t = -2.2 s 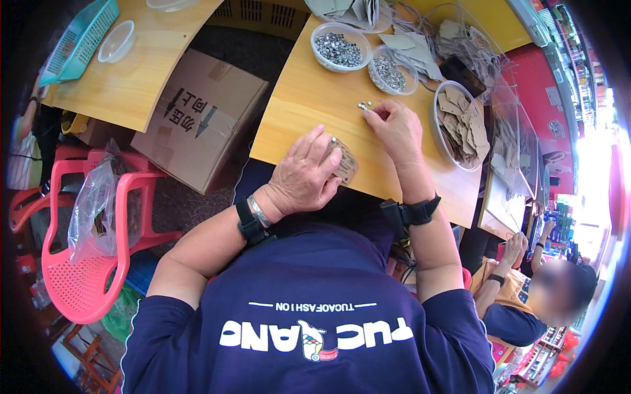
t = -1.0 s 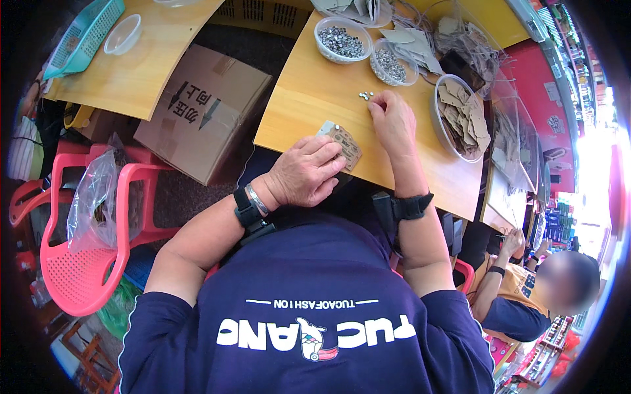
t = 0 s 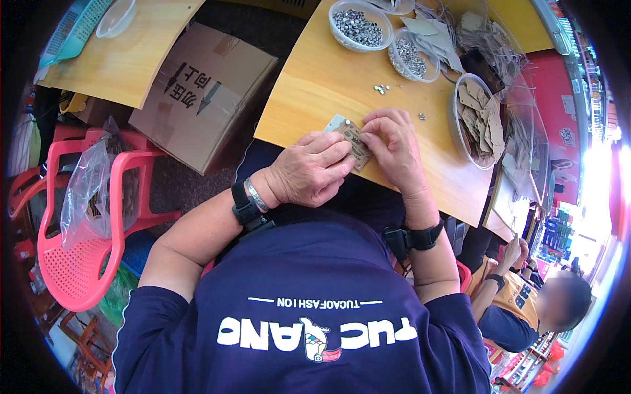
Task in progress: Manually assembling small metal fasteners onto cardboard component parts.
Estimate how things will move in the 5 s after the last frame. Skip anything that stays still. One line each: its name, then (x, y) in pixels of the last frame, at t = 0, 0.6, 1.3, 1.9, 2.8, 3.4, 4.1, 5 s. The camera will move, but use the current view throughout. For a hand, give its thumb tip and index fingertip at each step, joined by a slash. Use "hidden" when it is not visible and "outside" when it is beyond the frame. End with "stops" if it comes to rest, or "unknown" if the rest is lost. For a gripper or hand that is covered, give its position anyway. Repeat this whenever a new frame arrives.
left hand: (336, 178)/(352, 162) (337, 181)/(352, 166) (337, 175)/(352, 163) (336, 174)/(352, 162) (340, 176)/(356, 160) (336, 175)/(353, 159) (337, 177)/(355, 162) (343, 137)/(345, 128)

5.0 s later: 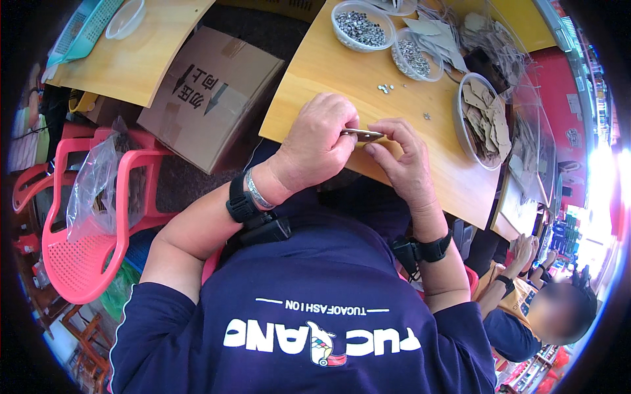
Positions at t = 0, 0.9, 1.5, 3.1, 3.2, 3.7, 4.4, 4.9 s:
brown printed cardboard tag with white backing: (359, 134) (366, 151) (353, 140) stops
small silver rivet cap: hidden hidden hidden (388, 93) (388, 95) (366, 138) hidden hidden
left hand: (347, 135)/(349, 126) (355, 156)/(355, 149) (347, 141)/(342, 135) (343, 163)/(354, 145) (343, 161)/(356, 144) (347, 160)/(358, 147) stops
right hand: (371, 145)/(377, 132) (370, 153)/(372, 146) (369, 151)/(377, 131) (394, 94)/(397, 94) (395, 97)/(398, 98) (371, 142)/(375, 139) stops

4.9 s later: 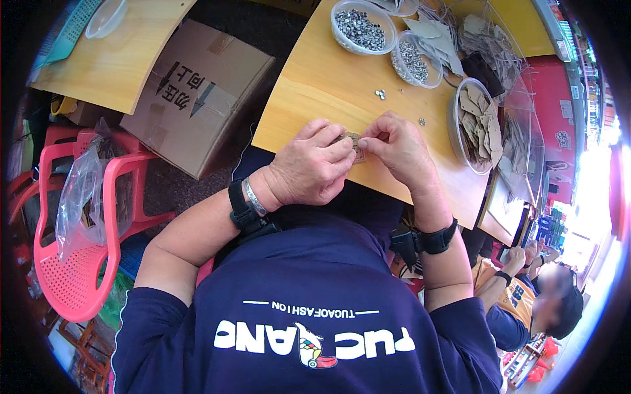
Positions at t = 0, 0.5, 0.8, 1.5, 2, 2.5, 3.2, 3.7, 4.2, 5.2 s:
brown printed cardboard tag with white backing: (353, 147) (354, 148) (354, 153) (341, 157) (347, 149) (391, 192) (413, 218) (411, 219) (409, 216) (387, 175)
small silver rivet cap: hidden hidden (359, 147) (363, 149) (388, 158) (421, 171) (446, 198) (444, 198) (441, 196) (397, 164)
left hand: (341, 171)/(353, 157) (340, 173)/(352, 160) (338, 172)/(352, 158) (323, 173)/(331, 138) (335, 164)/(332, 136) (378, 165)/(386, 168) (413, 173)/(422, 188) (411, 173)/(421, 191) (404, 173)/(414, 181) (359, 185)/(378, 175)
right hand: (364, 145)/(368, 141) (365, 145)/(371, 142) (375, 151)/(375, 144) (368, 185)/(375, 175) (369, 161)/(379, 145) (412, 201)/(422, 202) (433, 220)/(449, 224) (432, 221)/(448, 223) (430, 223)/(442, 221) (399, 192)/(404, 187)

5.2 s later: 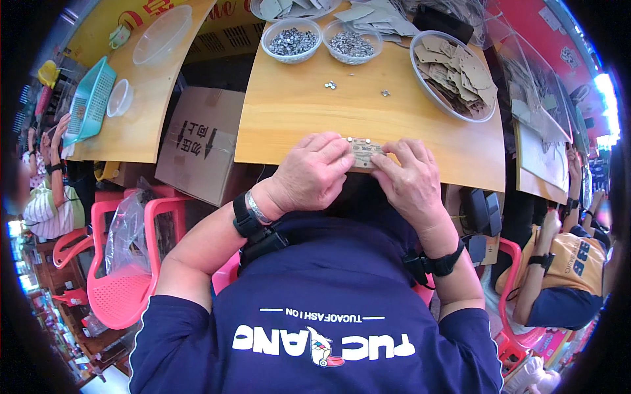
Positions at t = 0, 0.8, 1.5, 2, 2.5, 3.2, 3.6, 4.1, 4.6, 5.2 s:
brown printed cardboard tag with white backing: (362, 155) (370, 159) (372, 156) (371, 156) (370, 156) (365, 157) (354, 161) (349, 163) (352, 170) (353, 171)
left hand: (338, 173)/(351, 157) (342, 182)/(353, 165) (343, 179)/(354, 163) (342, 178)/(353, 164) (341, 178)/(353, 163) (352, 169)/(349, 139) (340, 169)/(339, 155) (330, 169)/(332, 166) (335, 178)/(340, 174) (335, 183)/(339, 179)
right hand: (383, 168)/(383, 161) (376, 147)/(392, 137) (379, 145)/(392, 146) (380, 147)/(382, 143) (381, 145)/(384, 139) (376, 154)/(379, 143) (364, 168)/(366, 159) (359, 179)/(366, 167) (358, 182)/(369, 172) (360, 183)/(369, 176)

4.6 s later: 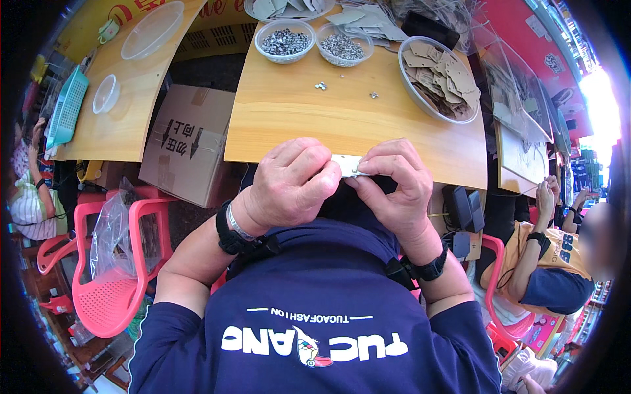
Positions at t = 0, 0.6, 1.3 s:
left hand: (329, 176)/(336, 170) (329, 180)/(335, 175) (315, 174)/(314, 171)

